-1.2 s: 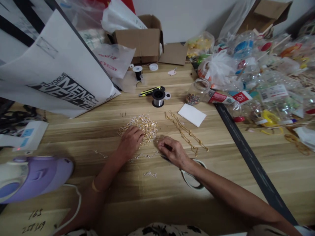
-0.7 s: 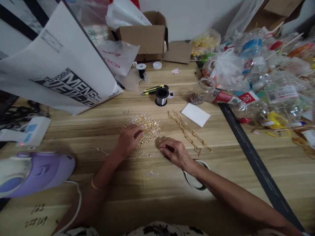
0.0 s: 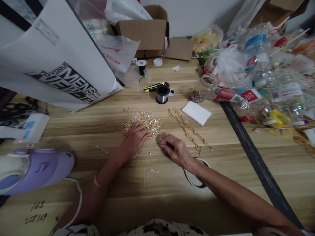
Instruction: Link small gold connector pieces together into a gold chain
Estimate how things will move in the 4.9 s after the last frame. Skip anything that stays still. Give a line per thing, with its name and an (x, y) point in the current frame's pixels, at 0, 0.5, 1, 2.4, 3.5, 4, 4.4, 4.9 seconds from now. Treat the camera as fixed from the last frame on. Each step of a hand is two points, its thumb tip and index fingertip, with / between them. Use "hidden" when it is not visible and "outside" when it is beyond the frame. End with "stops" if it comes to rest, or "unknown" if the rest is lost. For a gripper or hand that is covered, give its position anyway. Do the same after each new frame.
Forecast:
left hand: (150, 134)/(149, 137) (145, 132)/(145, 135) (144, 133)/(143, 136) (145, 133)/(143, 135) (147, 133)/(145, 136) stops

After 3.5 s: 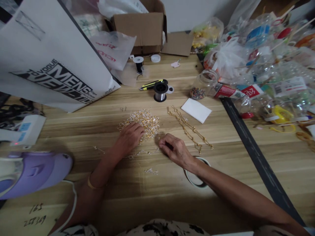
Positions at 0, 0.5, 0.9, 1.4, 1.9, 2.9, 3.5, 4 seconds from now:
left hand: (145, 132)/(143, 135) (145, 132)/(143, 135) (144, 133)/(142, 136) (143, 133)/(143, 137) (145, 133)/(144, 137) (145, 133)/(145, 133) (144, 132)/(145, 131) (144, 131)/(144, 129)

